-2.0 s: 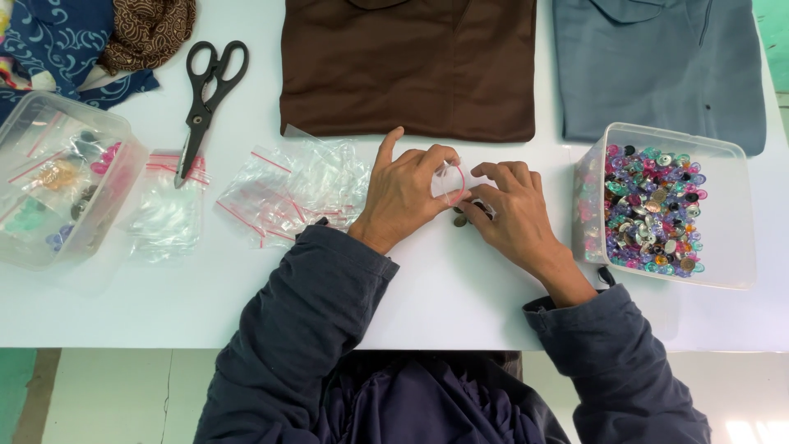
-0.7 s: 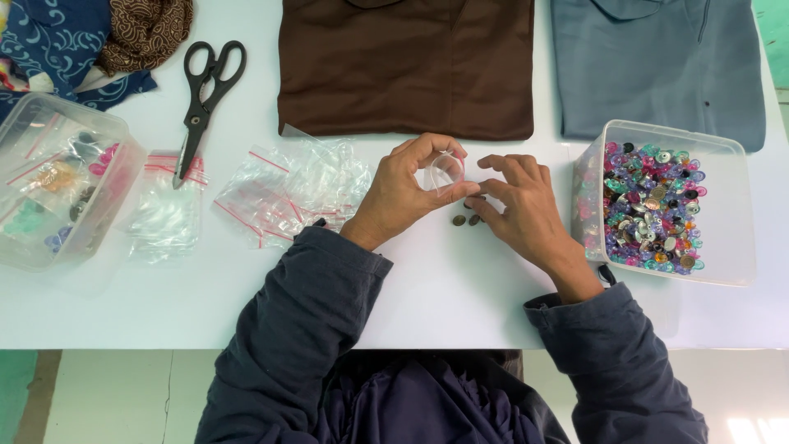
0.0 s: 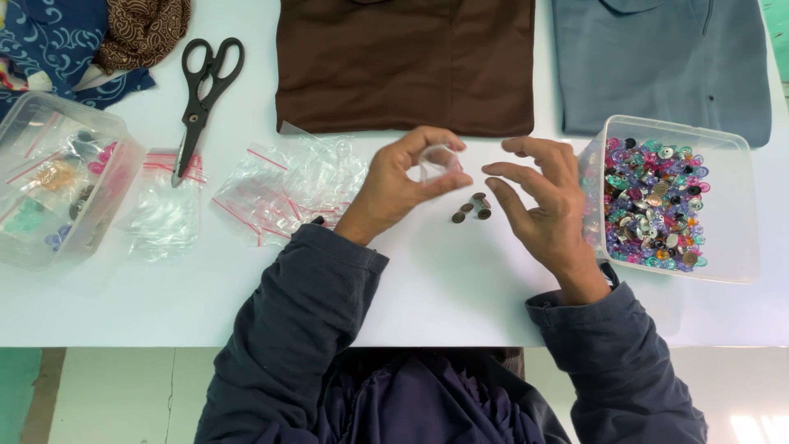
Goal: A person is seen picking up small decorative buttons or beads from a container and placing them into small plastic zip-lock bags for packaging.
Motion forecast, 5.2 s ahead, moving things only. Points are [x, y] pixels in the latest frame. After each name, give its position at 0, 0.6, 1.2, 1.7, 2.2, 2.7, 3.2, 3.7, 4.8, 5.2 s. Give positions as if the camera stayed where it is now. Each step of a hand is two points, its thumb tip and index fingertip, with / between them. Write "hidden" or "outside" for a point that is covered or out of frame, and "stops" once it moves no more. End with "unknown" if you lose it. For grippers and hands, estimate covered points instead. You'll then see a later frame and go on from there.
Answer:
small clear zip-lock bag with red seal: [438, 164] [448, 180] [436, 163] [457, 194] [437, 171] [450, 191] [454, 190] [441, 177] [431, 172] [455, 193]
small round metallic button: [457, 217] [487, 182] hidden hidden hidden hidden hidden hidden hidden hidden
small round metallic button: [483, 215] [483, 215] [483, 215] [497, 181] hidden hidden hidden hidden hidden hidden
small round metallic button: [478, 197] [478, 197] [478, 197] [478, 197] [478, 197] [492, 176] hidden hidden hidden hidden
small round metallic button: [466, 208] [466, 208] [466, 208] [466, 208] [466, 208] [466, 208] [466, 208] [466, 208] [471, 215] [487, 189]
left hand: [467, 184]/[460, 145] [471, 199]/[468, 168] [467, 179]/[458, 142] [482, 214]/[479, 187] [471, 186]/[466, 158] [475, 207]/[474, 183] [479, 213]/[479, 184] [467, 187]/[466, 157] [464, 182]/[463, 150] [482, 214]/[481, 188]
right hand: [489, 176]/[485, 170] [491, 180]/[494, 175] [477, 195]/[480, 190] [500, 179]/[502, 179] [498, 177]/[492, 173] [497, 176]/[494, 172] [498, 180]/[492, 178] [494, 215]/[486, 204] [479, 221]/[471, 208] [487, 189]/[488, 180]

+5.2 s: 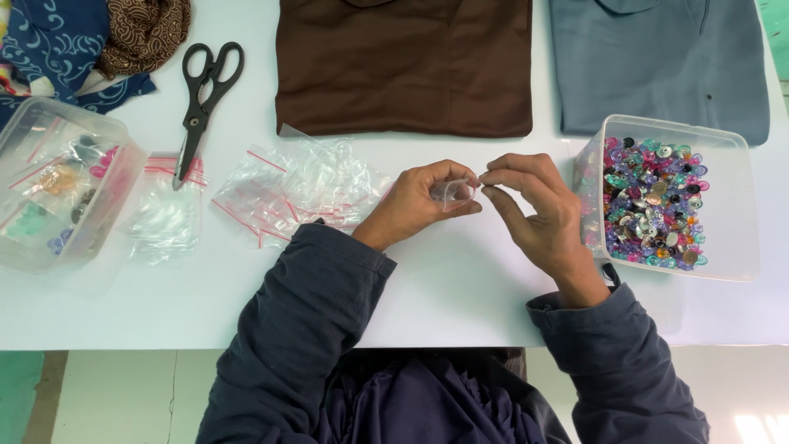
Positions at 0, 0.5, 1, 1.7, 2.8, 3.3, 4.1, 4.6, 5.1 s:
small clear zip-lock bag with red seal: [452, 192] [457, 197] [474, 181] [472, 210] [476, 146] [485, 148] [477, 149] [489, 158] [479, 183]
left hand: [479, 212]/[478, 187] [482, 217]/[481, 191] [483, 210]/[491, 182] [465, 195]/[471, 159] [468, 173]/[464, 173] [471, 185]/[469, 177] [473, 177]/[462, 178] [475, 175]/[478, 168] [490, 203]/[482, 189]
right hand: [484, 188]/[484, 178] [495, 187]/[478, 185] [511, 170]/[510, 169] [507, 160]/[513, 130] [472, 180]/[474, 174] [492, 169]/[487, 168] [482, 174]/[479, 177] [483, 177]/[481, 173] [474, 194]/[476, 175]

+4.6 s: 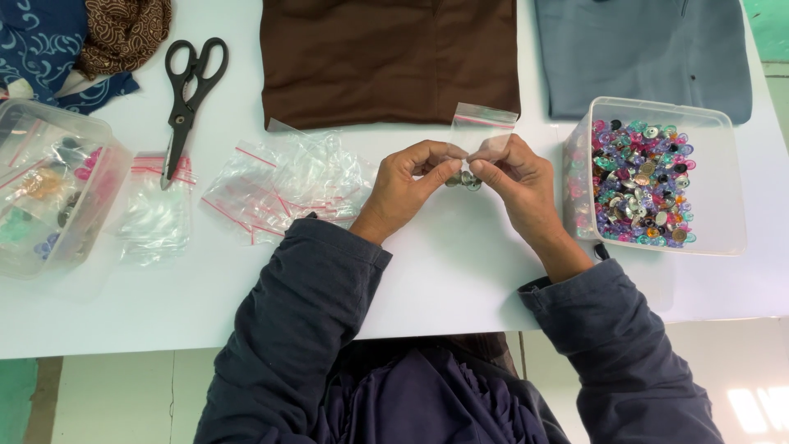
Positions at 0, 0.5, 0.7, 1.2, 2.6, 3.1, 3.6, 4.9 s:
small clear zip-lock bag with red seal: [476, 146] [467, 171] [471, 159] [475, 181] [476, 169] [481, 157] [474, 150] [472, 148]
left hand: [463, 162]/[465, 156] [479, 190]/[470, 176] [480, 197]/[466, 187] [483, 215]/[476, 196] [481, 198]/[477, 189] [475, 173]/[487, 173] [465, 162]/[477, 169] [460, 156]/[465, 150]
right hand: [470, 165]/[469, 161] [463, 182]/[464, 163] [469, 177]/[470, 165] [473, 172]/[472, 162] [475, 170]/[496, 121] [483, 159]/[501, 109] [482, 157]/[508, 109] [473, 160]/[471, 153]

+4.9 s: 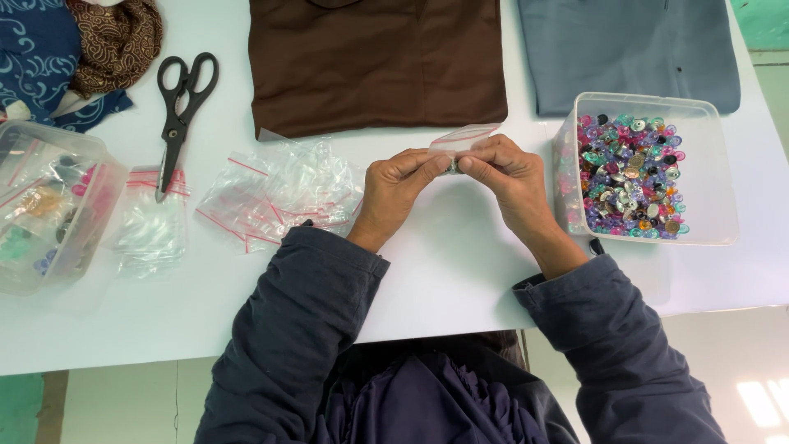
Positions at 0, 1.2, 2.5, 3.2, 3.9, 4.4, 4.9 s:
small clear zip-lock bag with red seal: [460, 149] [465, 156] [464, 177] [448, 156] [449, 149] [459, 149] [470, 165]
left hand: [446, 157]/[451, 152] [455, 171]/[457, 165] [468, 195]/[462, 192] [451, 163]/[450, 157] [445, 154]/[450, 160] [449, 167]/[452, 158] [459, 179]/[459, 173]

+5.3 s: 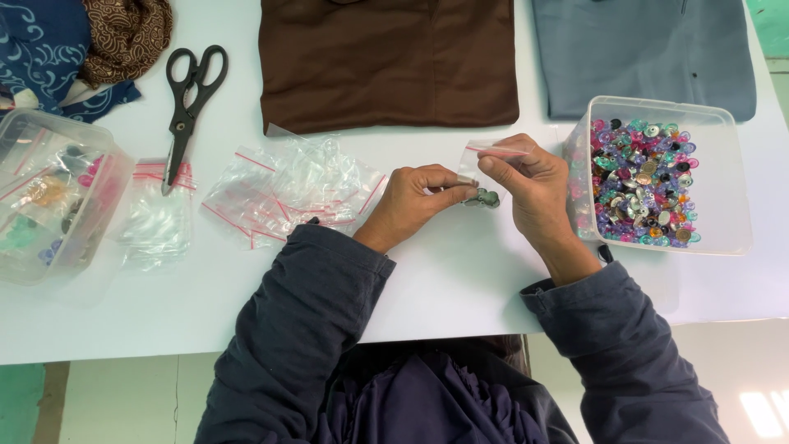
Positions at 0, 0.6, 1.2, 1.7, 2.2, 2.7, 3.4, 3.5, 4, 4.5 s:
small clear zip-lock bag with red seal: [485, 175] [471, 170] [476, 171] [469, 170] [459, 167] [462, 166] [468, 173] [469, 172] [469, 168] [466, 165]
left hand: [475, 192]/[473, 187] [459, 160]/[467, 157] [464, 170]/[470, 168] [476, 173]/[473, 154] [462, 162]/[462, 154] [463, 163]/[463, 157] [470, 169]/[471, 162] [468, 170]/[466, 162] [467, 169]/[467, 161] [455, 157]/[455, 147]
right hand: [478, 161]/[481, 151] [481, 157]/[479, 152] [474, 167]/[476, 156] [476, 163]/[476, 163] [455, 185]/[458, 174] [466, 173]/[470, 166] [475, 166]/[480, 157] [480, 162]/[485, 154] stops

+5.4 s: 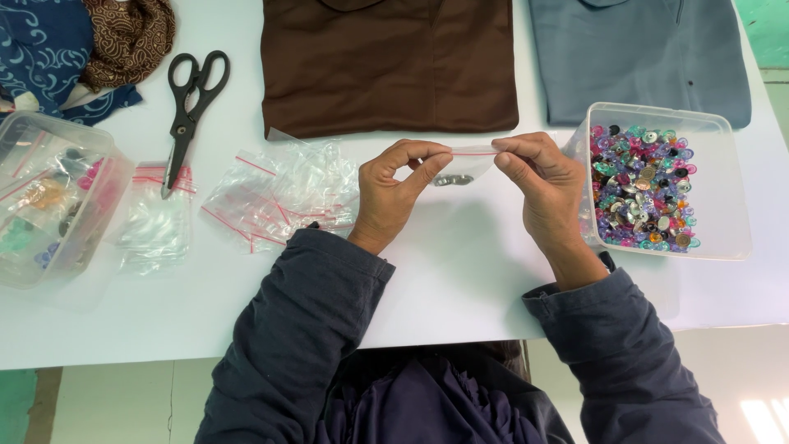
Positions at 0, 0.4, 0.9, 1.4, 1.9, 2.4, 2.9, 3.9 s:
small clear zip-lock bag with red seal: [461, 165] [461, 163] [463, 167] [462, 168] [468, 174] [470, 173] [469, 184] [460, 186]
left hand: [448, 156]/[448, 149] [446, 153]/[446, 150] [449, 157]/[449, 154] [445, 157]/[447, 158] [452, 165]/[452, 165] [459, 169]/[455, 160] [467, 177]/[465, 174] [467, 176]/[466, 170]
right hand: [496, 153]/[498, 143] [497, 152]/[498, 145] [499, 155]/[498, 154] [491, 162]/[490, 158] [494, 165]/[494, 166] [496, 166]/[498, 166] [473, 176]/[476, 170] [478, 171]/[472, 172]

